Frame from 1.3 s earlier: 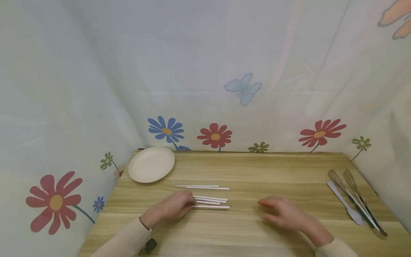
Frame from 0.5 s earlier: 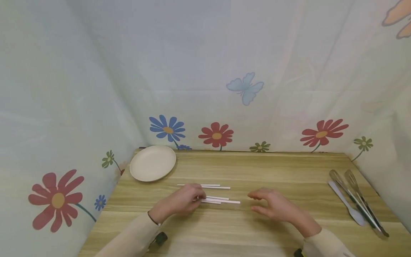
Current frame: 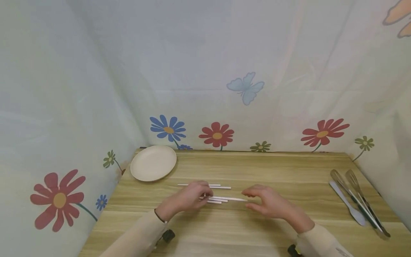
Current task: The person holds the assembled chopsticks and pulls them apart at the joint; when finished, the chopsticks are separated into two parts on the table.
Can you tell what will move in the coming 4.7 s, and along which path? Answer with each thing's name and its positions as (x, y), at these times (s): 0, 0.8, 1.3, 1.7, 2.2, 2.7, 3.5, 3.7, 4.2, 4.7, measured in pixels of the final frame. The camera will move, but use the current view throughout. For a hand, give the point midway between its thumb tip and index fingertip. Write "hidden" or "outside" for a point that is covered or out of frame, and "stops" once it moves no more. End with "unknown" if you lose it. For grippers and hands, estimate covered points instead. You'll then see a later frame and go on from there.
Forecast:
white chopstick tip half: (211, 198) (217, 195) (223, 189) (218, 189) (211, 189) (216, 190) (216, 199) (216, 201) (217, 207) (219, 212)
white chopstick handle half: (234, 199) (240, 196) (244, 191) (255, 190) (267, 188) (269, 192) (270, 202) (270, 205) (272, 213) (274, 219)
left hand: (207, 196) (215, 195) (217, 189) unknown
right hand: (239, 197) (235, 195) (238, 189) unknown

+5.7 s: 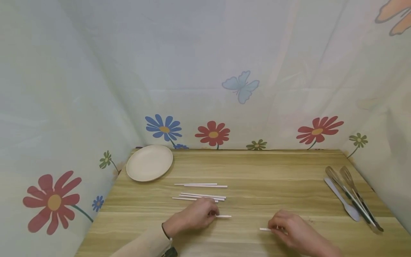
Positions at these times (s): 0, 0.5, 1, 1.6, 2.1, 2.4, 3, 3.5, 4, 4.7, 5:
white chopstick handle half: (272, 230) (271, 234) (269, 238) (268, 241) (268, 244) stops
left hand: (213, 214) (212, 215) (211, 215) (211, 216) (211, 215) (211, 215) (211, 217) (206, 209) (201, 204) (193, 199) (190, 199)
right hand: (263, 228) (263, 232) (259, 236) (257, 239) stops

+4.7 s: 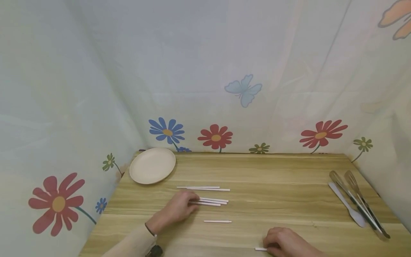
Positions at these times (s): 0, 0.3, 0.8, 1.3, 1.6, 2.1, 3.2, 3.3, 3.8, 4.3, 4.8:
left hand: (196, 202) (192, 202) (191, 201) (188, 202) (188, 202) (188, 202) (188, 203) (188, 202) (187, 202) (187, 201) (187, 198)

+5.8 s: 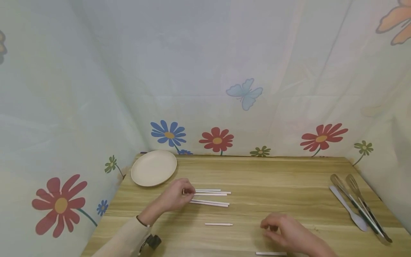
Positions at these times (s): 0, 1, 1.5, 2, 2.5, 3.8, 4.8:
white chopstick tip half: (193, 193) (201, 190) (206, 191) (211, 191) (216, 190) (223, 191) (195, 178)
white chopstick handle half: (215, 194) (224, 192) (228, 192) (233, 192) (239, 192) (244, 192) (277, 185)
left hand: (191, 193) (199, 190) (203, 190) (207, 189) (214, 189) (222, 190) (194, 177)
right hand: (256, 229) (246, 204) (238, 195) (234, 192) (232, 191) (236, 188) (267, 180)

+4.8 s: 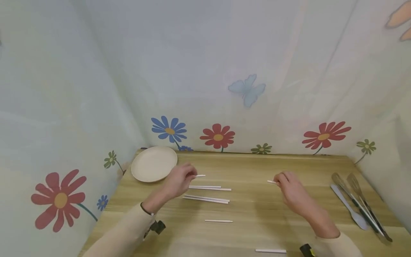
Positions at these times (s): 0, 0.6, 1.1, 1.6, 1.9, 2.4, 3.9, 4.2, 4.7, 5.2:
white chopstick tip half: (195, 176) (202, 181) (205, 185) (210, 190) (213, 193) (216, 196) (217, 207) (218, 208) (219, 213) (219, 215)
white chopstick handle half: (278, 183) (273, 186) (273, 190) (272, 195) (272, 198) (273, 204) (273, 224) (274, 227) (273, 232) (273, 236)
left hand: (195, 174) (199, 180) (203, 183) (208, 189) (210, 191) (213, 195) (214, 205) (215, 206) (215, 211) (216, 213)
right hand: (268, 179) (263, 182) (265, 188) (263, 193) (263, 196) (263, 202) (263, 221) (262, 224) (262, 228) (262, 232)

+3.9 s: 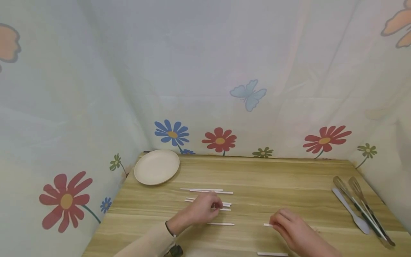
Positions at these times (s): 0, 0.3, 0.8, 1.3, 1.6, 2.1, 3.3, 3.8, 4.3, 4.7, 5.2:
white chopstick tip half: (219, 209) (220, 211) (221, 215) (221, 218) (221, 220) (221, 221) (221, 222) (220, 221) (217, 221) stops
white chopstick handle half: (275, 226) (275, 229) (274, 234) (275, 238) (275, 239) (275, 240) (273, 245) (272, 248) stops
left hand: (216, 207) (216, 209) (217, 213) (218, 215) (218, 217) (218, 218) (217, 220) (217, 220) (215, 214) (212, 208) (207, 203)
right hand: (264, 223) (264, 226) (263, 230) (263, 234) (263, 236) (263, 236) (262, 241) (261, 244) (260, 246) stops

